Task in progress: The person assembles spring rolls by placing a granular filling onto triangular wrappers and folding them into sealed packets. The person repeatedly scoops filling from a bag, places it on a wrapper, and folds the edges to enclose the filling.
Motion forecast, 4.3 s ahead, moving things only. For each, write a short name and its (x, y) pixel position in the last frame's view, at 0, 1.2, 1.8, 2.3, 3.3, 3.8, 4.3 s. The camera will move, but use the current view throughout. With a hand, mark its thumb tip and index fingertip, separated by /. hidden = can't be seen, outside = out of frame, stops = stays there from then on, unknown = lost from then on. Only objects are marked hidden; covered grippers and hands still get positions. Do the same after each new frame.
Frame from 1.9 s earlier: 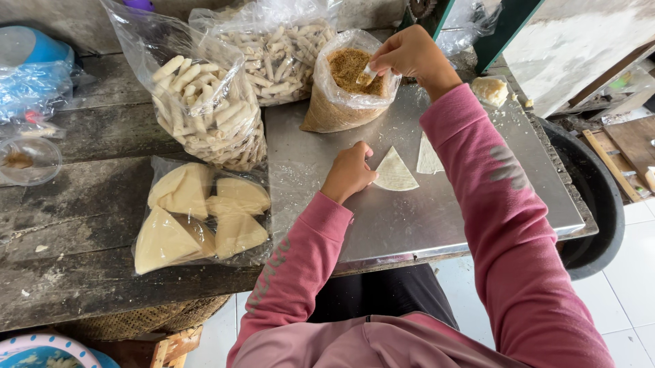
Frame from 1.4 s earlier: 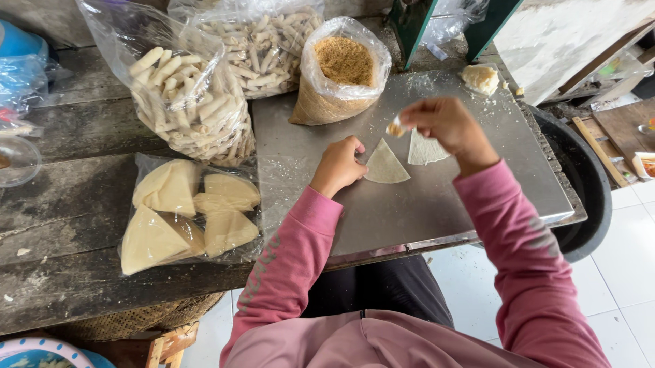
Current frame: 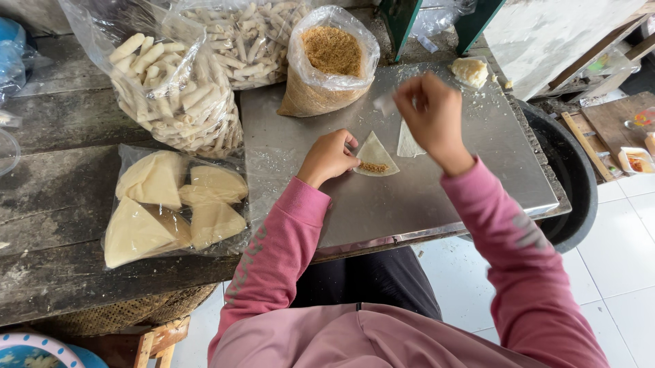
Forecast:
small white plastic scoop: (386, 103) (331, 52) stops
left hand: (356, 162)/(353, 146) (371, 165)/(366, 146) (366, 178)/(366, 162) (370, 167)/(365, 161) (368, 160)/(364, 158) (372, 158)/(364, 154) (373, 157)/(365, 156)
right hand: (398, 94)/(404, 96) (394, 169)/(395, 161) (385, 173)/(376, 164) (378, 171)/(377, 162) (380, 159)/(380, 157) (377, 157)/(383, 153) (379, 157)/(384, 152)

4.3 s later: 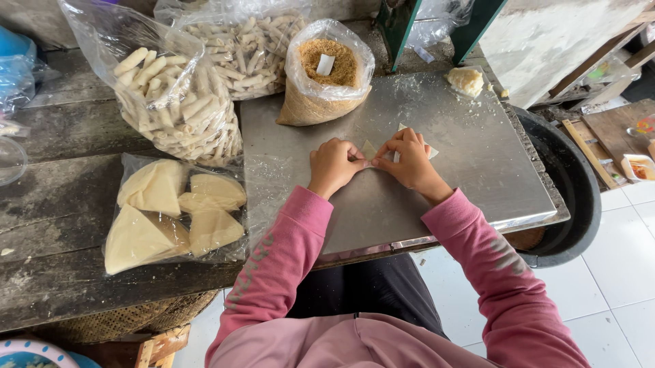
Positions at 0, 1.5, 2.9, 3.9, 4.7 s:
triangular spring roll wrapper: (369, 156) (363, 140) (373, 123) (370, 129) (369, 118)
left hand: (368, 164)/(360, 163) (357, 150)/(360, 141) (367, 130)/(365, 124) (371, 140)/(367, 123) (370, 128)/(370, 114)
right hand: (374, 164)/(378, 158) (375, 145)/(366, 129) (486, 108)/(472, 94) (397, 126)/(388, 109) (382, 127)/(382, 110)

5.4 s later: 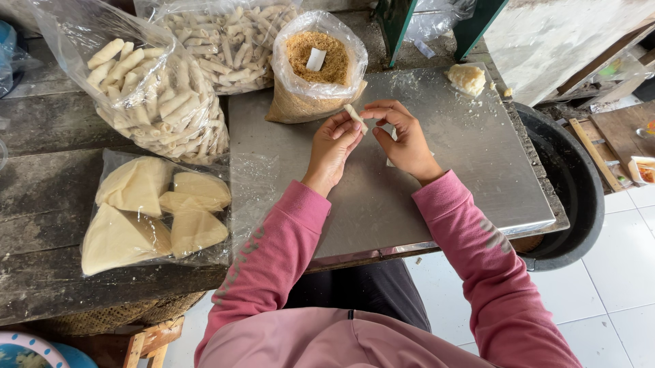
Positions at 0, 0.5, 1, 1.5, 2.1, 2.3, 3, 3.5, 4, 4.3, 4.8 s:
small white plastic scoop: (316, 59) (316, 59) (316, 59) (316, 59) (316, 59) (316, 59) (316, 59) (305, 63) (289, 41) (286, 49) (321, 39)
triangular spring roll wrapper: (355, 118) (351, 115) (352, 116) (352, 117) (95, 15) hidden hidden hidden hidden hidden hidden
left hand: (358, 126)/(355, 114) (354, 124)/(351, 112) (357, 124)/(353, 114) (358, 125)/(351, 114) (95, 27)/(72, 19) (75, 47)/(44, 30) (388, 159)/(378, 155) (387, 154)/(380, 152) (389, 150)/(384, 152) (390, 150)/(384, 152) (383, 154)/(381, 146)
right hand: (376, 132)/(363, 116) (387, 127)/(364, 111) (382, 128)/(360, 114) (385, 128)/(361, 116) (434, 119)/(408, 112) (436, 139)/(408, 135) (411, 103)/(398, 92) (307, 50)/(300, 51) (292, 34)/(290, 25) (289, 43)/(294, 39) (323, 31)/(326, 26)

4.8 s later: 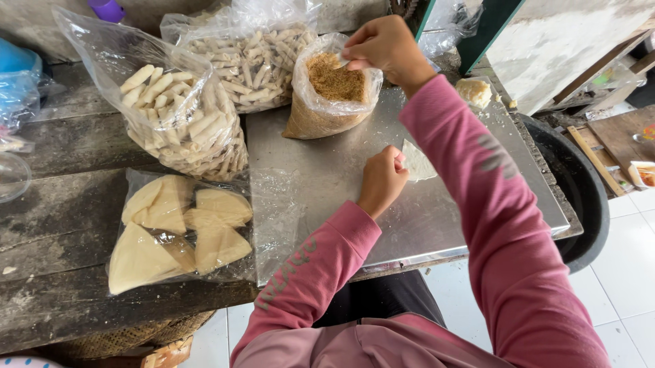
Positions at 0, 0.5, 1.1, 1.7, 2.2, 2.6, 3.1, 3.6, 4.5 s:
small white plastic scoop: (342, 60) (416, 151) (413, 166) (367, 126) (324, 88) stops
right hand: (345, 53)/(347, 49) (424, 142)/(423, 138) (421, 159)/(419, 155) (434, 146)/(434, 145) (401, 104)/(401, 90) (430, 177)/(438, 173) (417, 178)/(414, 167) (413, 177)/(412, 170) (410, 165)/(415, 163)

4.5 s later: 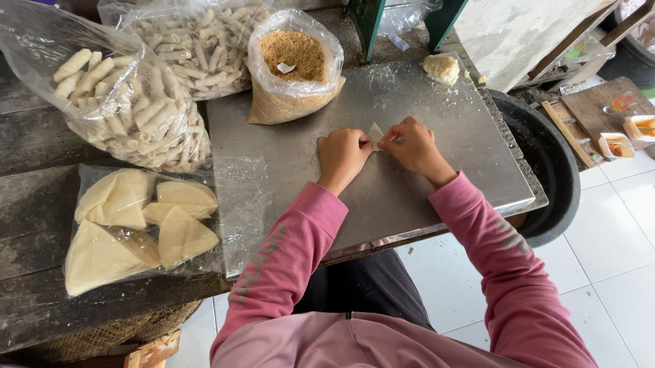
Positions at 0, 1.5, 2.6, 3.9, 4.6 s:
triangular spring roll wrapper: (375, 139) (376, 135) (373, 108) hidden hidden
clear plastic bag of wrappers: (143, 227) (143, 227) (143, 227) (124, 228) (112, 232)
left hand: (374, 145)/(368, 147) (373, 136)/(367, 134) (363, 111)/(357, 109) (160, 258)/(158, 253) (117, 293)/(115, 287)
right hand: (381, 146)/(385, 143) (383, 136)/(383, 130) (409, 126)/(388, 94) (188, 228)/(156, 214) (170, 237)/(141, 225)

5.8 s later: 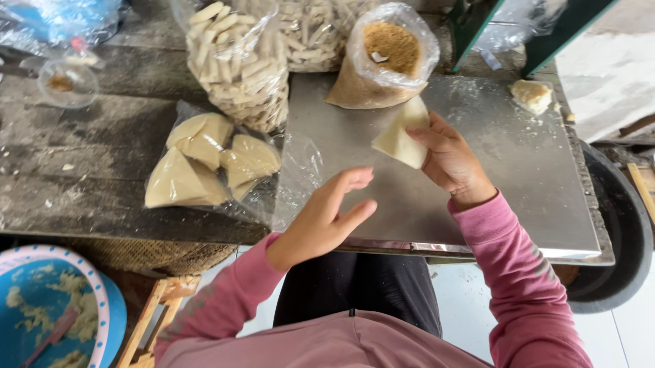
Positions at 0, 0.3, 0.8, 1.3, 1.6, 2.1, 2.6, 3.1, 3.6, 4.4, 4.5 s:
stack of triangular wrappers: (403, 137) (410, 123) (412, 133) (414, 131) (403, 131) (407, 146) (403, 140) (406, 145) (409, 154) stops
thin triangular spring roll wrapper: hidden hidden hidden hidden hidden (416, 129) (410, 134) (404, 138) (468, 104) (467, 98) (466, 98)
left hand: (370, 209)/(368, 180) (376, 103)/(424, 121) (371, 103)/(425, 120) (409, 136)/(424, 141) (390, 121)/(410, 124) (404, 132)/(418, 142) (378, 110)/(420, 131) (407, 141)/(419, 143) (407, 154)/(416, 151) (409, 151)/(419, 150) (407, 143)/(419, 148)
right hand: (411, 127)/(406, 112) (421, 159)/(412, 146) (413, 161)/(410, 130) (433, 132)/(433, 117) (421, 147)/(430, 118) (427, 134)/(426, 123) (414, 160)/(411, 146) (420, 135)/(417, 130) (480, 97)/(476, 96) (468, 115)/(460, 107) (464, 115)/(459, 106)

